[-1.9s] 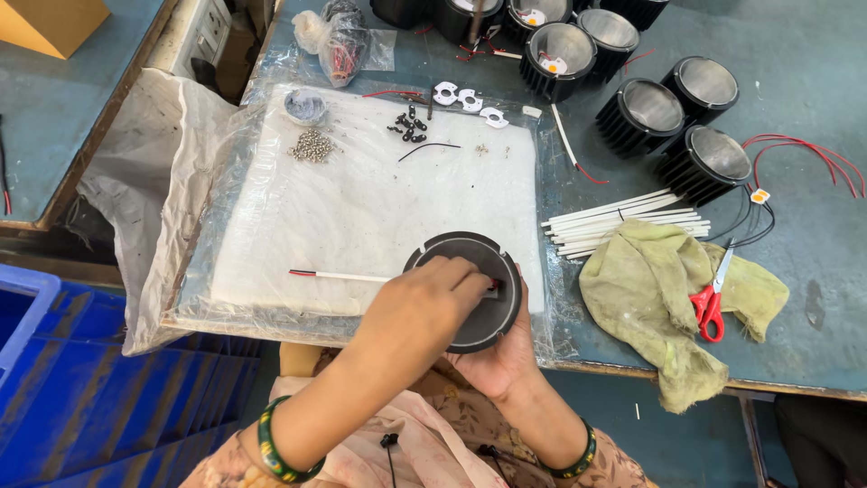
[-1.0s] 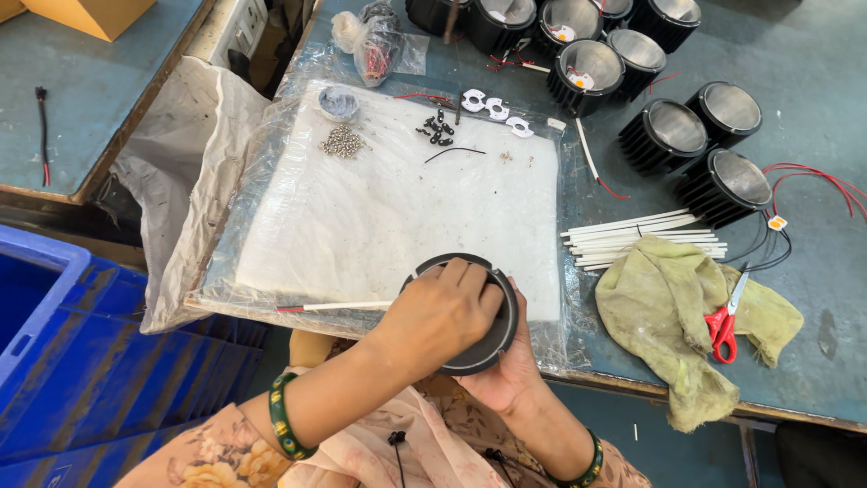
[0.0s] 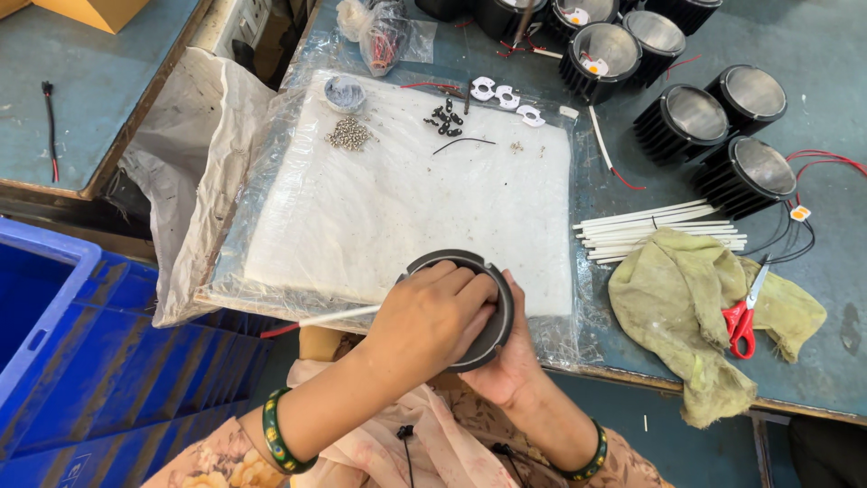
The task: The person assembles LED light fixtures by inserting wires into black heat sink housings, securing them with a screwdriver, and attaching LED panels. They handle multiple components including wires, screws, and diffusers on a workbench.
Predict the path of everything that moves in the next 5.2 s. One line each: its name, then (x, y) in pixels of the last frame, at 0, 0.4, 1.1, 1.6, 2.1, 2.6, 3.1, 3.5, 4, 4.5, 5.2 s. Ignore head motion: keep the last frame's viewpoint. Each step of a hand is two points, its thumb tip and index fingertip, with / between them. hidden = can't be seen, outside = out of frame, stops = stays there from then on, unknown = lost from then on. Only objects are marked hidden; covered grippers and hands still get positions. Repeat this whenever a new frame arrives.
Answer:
black finned heat sink housing: (455, 310) (452, 302) (452, 295) (455, 284) (455, 286) (436, 303) (442, 305) (486, 278) (454, 259) (457, 260) (463, 271)
white-sleeved red and black wire: (336, 316) (337, 303) (329, 303) (352, 291) (352, 283) (329, 300) (330, 299) (364, 290) (468, 224) (469, 174) (565, 201)
left hand: (486, 313)/(483, 299) (475, 306)/(479, 294) (433, 287)/(438, 267) (447, 305)/(445, 284) (444, 328)/(440, 294) (421, 329)/(440, 290) (441, 319)/(445, 298) (478, 317)/(484, 304) (393, 279)/(411, 267) (467, 133)/(475, 112) (534, 236)/(552, 211)
right hand: (511, 270)/(458, 281) (515, 269)/(455, 278) (514, 273)/(459, 270) (515, 263)/(468, 264) (507, 269)/(465, 276) (498, 277)/(443, 278) (501, 279)/(446, 284) (537, 249)/(488, 250) (453, 296)/(457, 237) (456, 310)/(467, 236) (652, 113)/(661, 107)

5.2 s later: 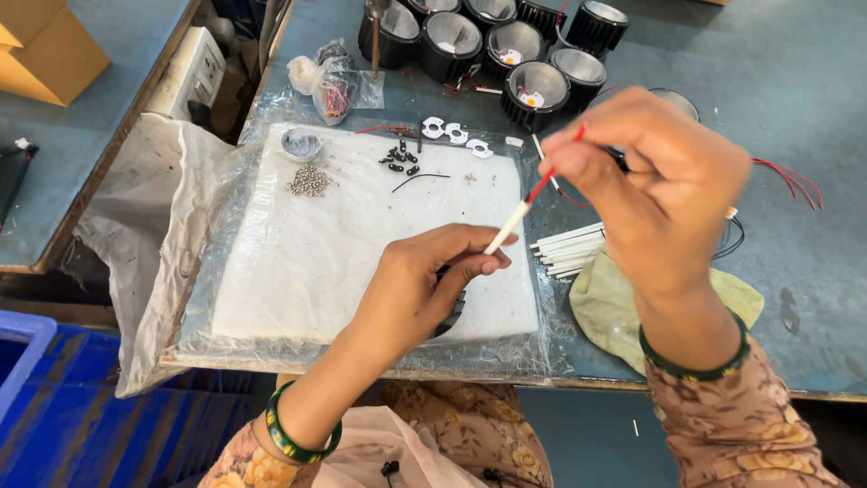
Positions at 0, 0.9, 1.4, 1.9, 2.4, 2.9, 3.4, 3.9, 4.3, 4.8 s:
white-sleeved red and black wire: (507, 228) (464, 264) (405, 253) (415, 234) (502, 175) (465, 239) (454, 258) (448, 247) (464, 244) (449, 223)
left hand: (487, 261)/(500, 237) (427, 278)/(445, 257) (384, 255)/(393, 249) (384, 243)/(394, 229) (501, 205)/(494, 180) (504, 182)/(486, 168) (492, 188)/(468, 176) (475, 172)/(456, 160) (488, 186)/(472, 173) (455, 124)/(450, 120)
right hand: (561, 150)/(570, 143) (516, 248)/(523, 230) (480, 224)/(495, 207) (478, 242)/(470, 218) (534, 172)/(512, 169) (514, 195)/(507, 184) (483, 220)/(476, 206) (435, 308)/(431, 293) (509, 155)/(510, 147) (437, 310)/(448, 243)

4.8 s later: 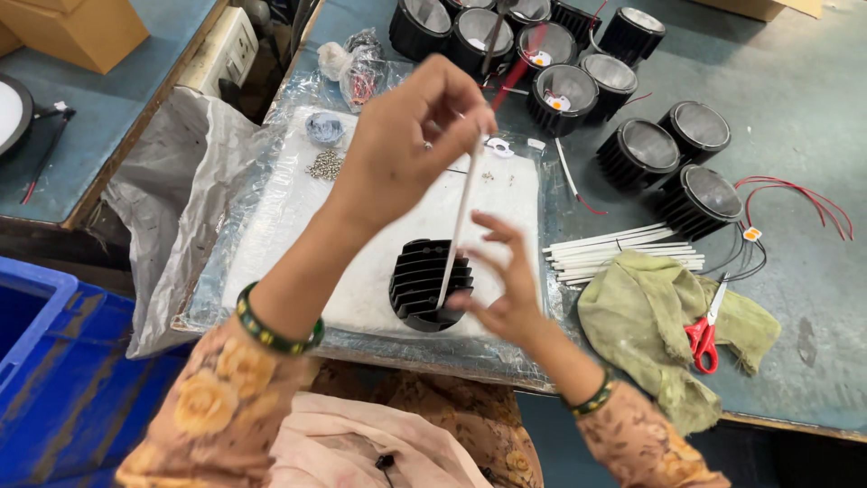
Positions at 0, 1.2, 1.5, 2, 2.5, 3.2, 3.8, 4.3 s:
black finned heat sink housing: (431, 285) (430, 281) (433, 278) (587, 221) (455, 308) (436, 318) (426, 309) (432, 307)
white-sleeved red and black wire: (462, 217) (424, 240) (436, 228) (374, 259) (303, 294) (318, 307) (313, 323) (313, 327)
left hand: (477, 118)/(472, 113) (415, 155)/(418, 162) (418, 166)/(425, 167) (343, 209)/(355, 203) (449, 296)/(451, 281) (437, 315)/(441, 301) (416, 333)/(425, 309) (427, 327)/(445, 304)
right hand: (442, 305)/(460, 238) (425, 352)/(422, 287) (428, 324)/(435, 276) (622, 217)/(557, 172) (505, 290)/(438, 282) (492, 301)/(424, 303) (479, 298)/(423, 300) (484, 301)/(426, 304)

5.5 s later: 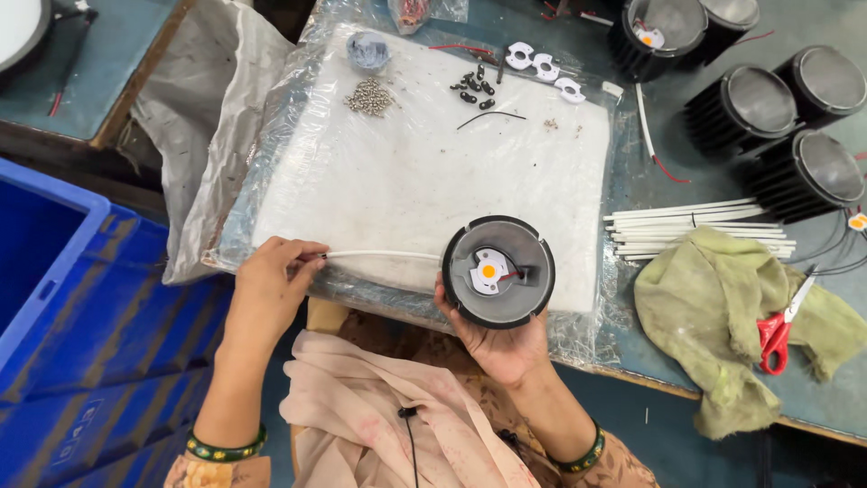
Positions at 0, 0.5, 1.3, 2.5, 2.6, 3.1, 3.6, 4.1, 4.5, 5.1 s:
black finned heat sink housing: (497, 271) (505, 270) (495, 274) (477, 265) (479, 264) (481, 257) (480, 259) (485, 265) (476, 272) (469, 262)
white-sleeved red and black wire: (379, 253) (383, 256) (374, 251) (359, 258) (359, 258) (357, 255) (359, 258) (351, 262) stops
left hand: (321, 262)/(324, 246) (326, 269)/(326, 264) (301, 239)/(302, 242) (476, 280)/(482, 258) (480, 277)/(482, 257) (476, 266)/(481, 256) (475, 277)/(480, 262) (477, 276)/(476, 276) (448, 277)/(468, 234) (459, 278)/(468, 236)
right hand: (530, 269)/(459, 261) (537, 266)/(462, 260) (531, 269)/(463, 259) (533, 270)/(475, 261) (534, 268)/(473, 262) (534, 267)/(476, 266) (533, 273)/(485, 274) (532, 281)/(470, 278) stops

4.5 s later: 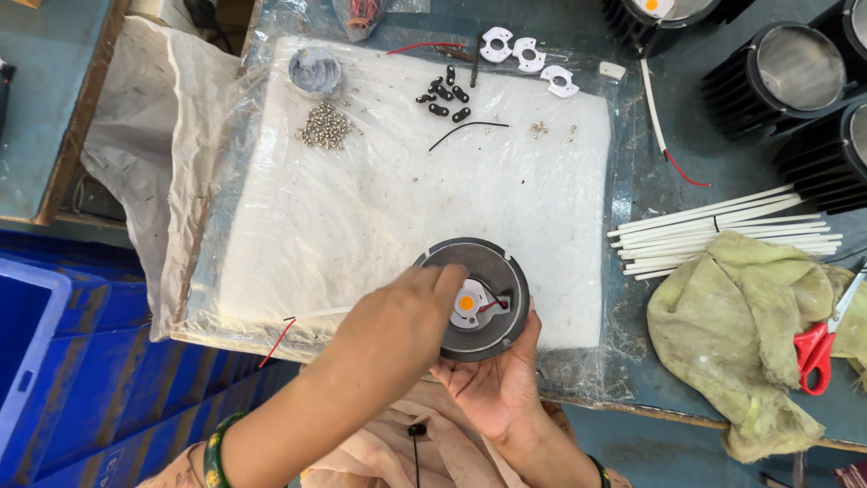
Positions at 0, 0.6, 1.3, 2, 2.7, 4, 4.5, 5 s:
black finned heat sink housing: (470, 300) (462, 287) (467, 281) (470, 285) (468, 326) (469, 295) stops
white-sleeved red and black wire: (322, 313) (330, 308) (331, 305) (299, 315) (343, 298) (477, 222) (483, 233) (479, 232)
left hand: (433, 326)/(451, 274) (447, 320)/(454, 272) (449, 307)/(464, 287) (452, 316)/(464, 294) (446, 372)/(489, 343) (486, 325)/(445, 243) (472, 287)/(444, 229) (418, 88)/(420, 88)
right hand: (532, 303)/(461, 299) (526, 296)/(463, 298) (530, 292)/(462, 289) (528, 297)/(448, 294) (535, 307)/(464, 302) (451, 354)/(462, 285) (449, 366)/(469, 300) (445, 355)/(467, 301)

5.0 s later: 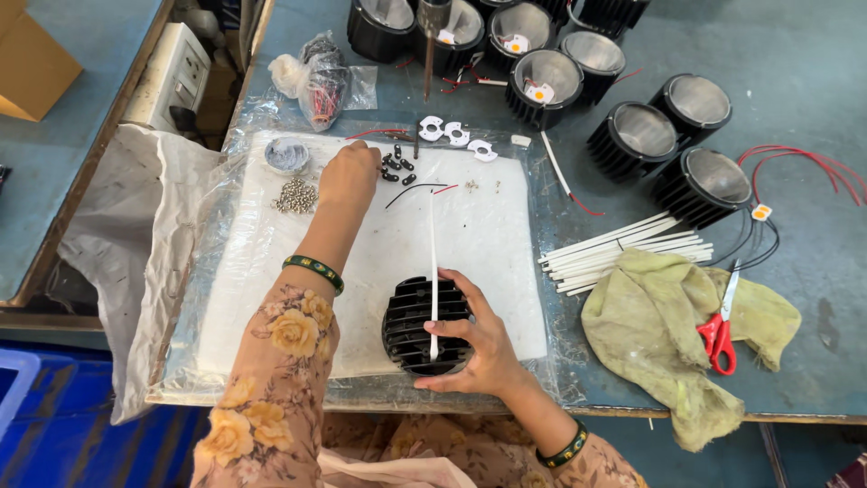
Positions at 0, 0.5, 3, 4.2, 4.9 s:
green electric screwdriver: (433, 16) hidden (572, 78) (599, 287) (575, 297)
left hand: (373, 166)/(374, 166) (387, 242)/(395, 229) (446, 354)/(446, 344) (451, 358)/(452, 350) (449, 359)/(451, 350)
right hand: (416, 386)/(430, 327) (416, 386)/(429, 327) (734, 36)/(690, 5) (711, 295)/(657, 289) (680, 295)/(607, 282)

